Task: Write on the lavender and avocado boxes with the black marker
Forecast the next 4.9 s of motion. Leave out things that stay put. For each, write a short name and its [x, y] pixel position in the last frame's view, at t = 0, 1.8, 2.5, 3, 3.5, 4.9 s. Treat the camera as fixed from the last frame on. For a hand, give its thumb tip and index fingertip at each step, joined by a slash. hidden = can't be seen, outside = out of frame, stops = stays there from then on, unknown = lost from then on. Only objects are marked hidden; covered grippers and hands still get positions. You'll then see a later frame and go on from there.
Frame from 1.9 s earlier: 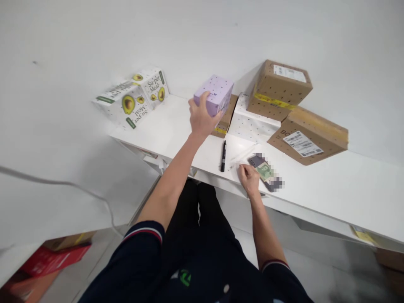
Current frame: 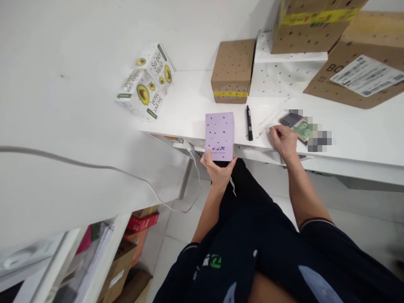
lavender dotted box: [220, 136] [207, 129] [214, 120] [209, 122] [214, 128] [222, 125]
black marker: [249, 123] [249, 123] [249, 123] [249, 123] [249, 123] [265, 96]
left hand: [235, 157]/[209, 151] [212, 133]/[174, 121] [223, 129]/[199, 103] [222, 144]/[191, 132] [220, 140]/[198, 128] [229, 135]/[215, 125]
right hand: [272, 130]/[269, 133] [273, 130]/[270, 134] [272, 129]/[269, 135] [272, 129]/[270, 134] [272, 130]/[270, 134] [245, 89]/[238, 93]

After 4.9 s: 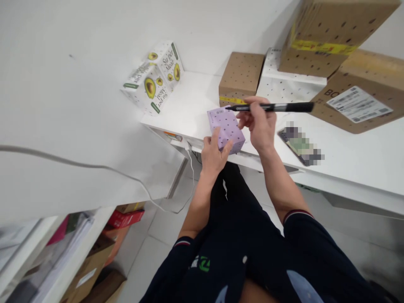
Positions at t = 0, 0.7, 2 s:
black marker: [271, 108] [247, 112] [255, 127]
right hand: [253, 99]/[246, 101] [225, 115]/[230, 121] [254, 123]/[248, 115]

